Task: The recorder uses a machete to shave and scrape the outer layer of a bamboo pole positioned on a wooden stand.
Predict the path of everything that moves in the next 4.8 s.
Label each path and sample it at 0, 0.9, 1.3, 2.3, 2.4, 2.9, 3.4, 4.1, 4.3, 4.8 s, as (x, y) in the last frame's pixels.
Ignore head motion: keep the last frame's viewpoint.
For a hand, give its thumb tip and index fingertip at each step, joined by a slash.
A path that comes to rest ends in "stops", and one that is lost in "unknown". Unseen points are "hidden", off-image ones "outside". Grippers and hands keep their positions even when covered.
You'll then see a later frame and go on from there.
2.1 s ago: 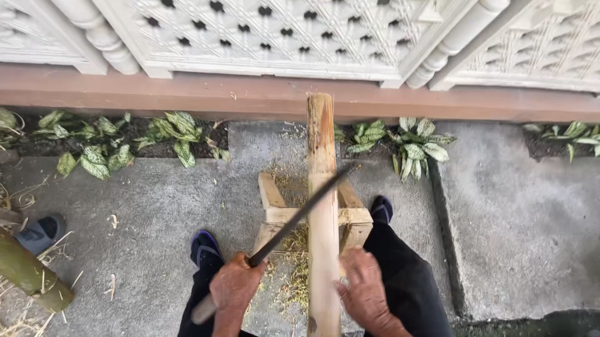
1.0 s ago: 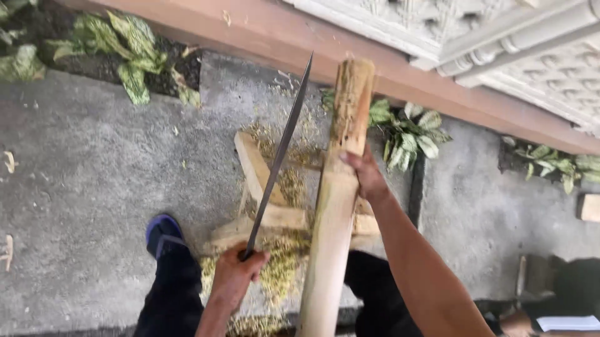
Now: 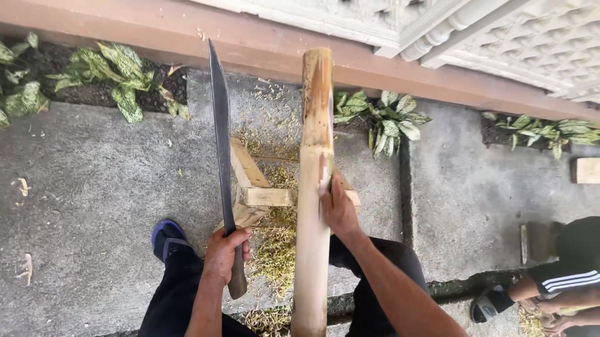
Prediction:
machete: (225, 173) (283, 236) (268, 242) (263, 229) (263, 214) (269, 176) (276, 140) (264, 210) (257, 197) (259, 233)
left hand: (250, 231)/(248, 235) (253, 247)/(240, 244) (230, 250)/(218, 243) (228, 238)/(209, 228) (228, 218)/(209, 215) (233, 178)/(218, 171) (231, 155)/(216, 150) (225, 216)/(209, 213) (223, 208)/(202, 202) (225, 242)/(205, 233)
right hand: (323, 187)/(329, 175) (342, 211)/(352, 181) (333, 237)/(340, 210) (328, 228)/(337, 206) (332, 213)/(341, 194) (340, 188)/(343, 173) (340, 138)/(346, 122) (327, 208)/(337, 189) (326, 204)/(334, 186) (322, 235)/(333, 213)

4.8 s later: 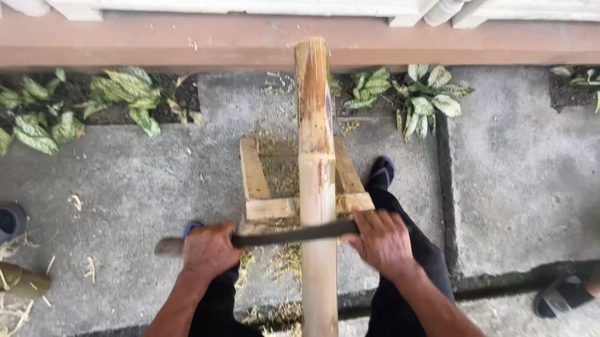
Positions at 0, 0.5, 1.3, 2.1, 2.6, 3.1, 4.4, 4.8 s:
machete: (279, 238) (281, 246) (276, 199) (277, 203) (283, 211) (287, 197) (277, 156) (279, 191)
left hand: (249, 245)/(231, 237) (248, 249)/(231, 247) (246, 205)/(226, 202) (234, 204)/(228, 200) (235, 215)/(228, 212) (239, 204)/(236, 195) (253, 193)/(233, 202) (246, 196)/(236, 192)
right hand: (342, 242)/(357, 215) (343, 243)/(357, 217) (344, 202)/(357, 184) (348, 203)/(359, 180) (354, 210)/(362, 183) (360, 195)/(366, 175) (353, 191)/(363, 166) (358, 189)/(368, 162)

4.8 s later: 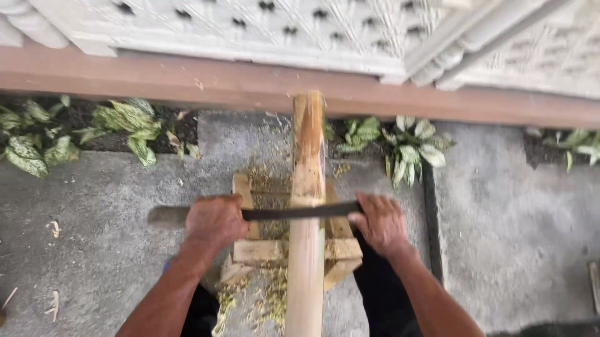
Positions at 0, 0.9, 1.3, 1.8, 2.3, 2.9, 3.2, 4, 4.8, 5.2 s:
machete: (274, 213) (281, 219) (275, 183) (279, 203) (274, 199) (271, 215) (266, 197) (269, 250) (211, 256) (190, 251)
shaved bamboo pole: (307, 234) (307, 234) (307, 234) (307, 234) (307, 234) (307, 234) (307, 234) (307, 234) (307, 234) (302, 214)
left hand: (241, 216)/(231, 212) (250, 216)/(235, 218) (252, 194)/(241, 194) (269, 211)/(240, 214) (265, 205)/(239, 216) (248, 223)/(225, 230) (256, 205)/(228, 215) (255, 256)/(226, 265) (231, 289)/(237, 291) (207, 277)/(217, 295)
right hand: (350, 214)/(360, 189) (344, 223)/(359, 196) (356, 180)/(361, 175) (343, 205)/(354, 188) (343, 197)/(350, 186) (330, 219)/(343, 206) (333, 195)/(344, 185) (332, 246)/(343, 229) (297, 251)/(310, 221) (326, 148)/(323, 138)

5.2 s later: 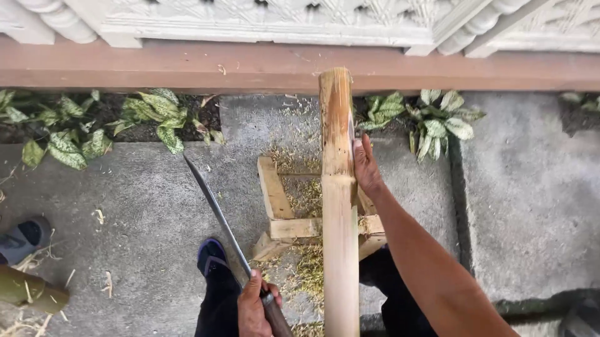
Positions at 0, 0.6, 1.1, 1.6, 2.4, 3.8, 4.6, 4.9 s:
machete: (234, 248) (260, 238) (285, 256) (301, 272) (313, 272) (323, 229) (333, 199) (332, 199)
shaved bamboo pole: (339, 211) (330, 218) stops
left hand: (252, 273)/(262, 290) (280, 271)/(279, 279) (309, 285)/(296, 282) (317, 287)/(310, 278) (330, 298)/(322, 296) (288, 245)/(276, 236) (288, 215)/(275, 213) (288, 207)/(275, 209)
right hand: (361, 144)/(356, 134) (320, 196)/(349, 166) (371, 228)/(375, 212) (387, 279)/(383, 270) (397, 270)/(390, 262) (405, 209)/(392, 213) (408, 186)/(393, 193) (410, 180)/(398, 190)

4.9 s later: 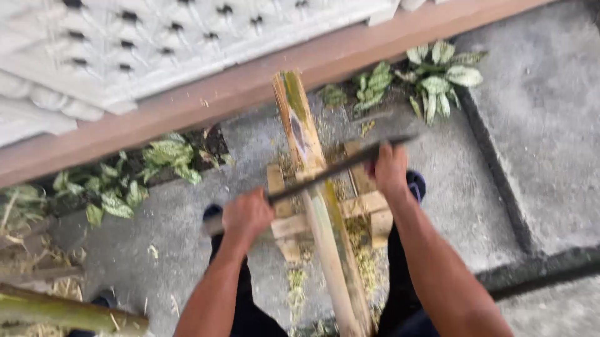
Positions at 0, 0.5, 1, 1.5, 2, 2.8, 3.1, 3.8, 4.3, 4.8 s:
machete: (309, 182) (308, 222) (305, 216) (304, 211) (307, 216) (308, 183) (306, 168) (310, 187) (313, 214) (305, 168)
left hand: (269, 199)/(260, 204) (273, 242)/(258, 238) (269, 235)/(258, 225) (270, 229)/(259, 226) (270, 238)/(259, 230) (267, 209)/(258, 207) (260, 198)/(257, 193) (265, 210)/(259, 210) (272, 225)/(264, 218) (263, 182)/(254, 188)
right hand: (383, 143)/(374, 157) (384, 184)/(369, 196) (380, 172)/(370, 181) (383, 172)/(371, 181) (382, 175)/(371, 184) (383, 151)/(373, 163) (385, 143)/(376, 156) (389, 164)/(380, 173) (392, 177)/(384, 183) (380, 142)/(371, 155)

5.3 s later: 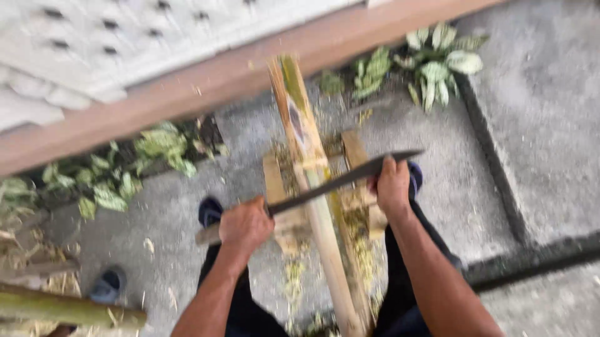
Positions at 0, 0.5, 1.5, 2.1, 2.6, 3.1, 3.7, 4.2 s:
machete: (309, 195) (308, 184) (308, 220) (314, 231) (312, 222) (311, 184) (307, 189) (301, 173)
left hand: (267, 218)/(261, 215) (269, 216)/(257, 212) (267, 210)/(258, 206) (275, 242)/(264, 238) (272, 235)/(264, 233) (268, 213)/(263, 205) (268, 213)/(260, 210) (266, 200)/(259, 197)
right hand: (387, 156)/(376, 172) (388, 163)/(383, 170) (382, 151)/(374, 159) (390, 179)/(381, 186) (391, 170)/(384, 180) (387, 140)/(382, 150) (379, 145)/(370, 156) (373, 123)/(364, 133)

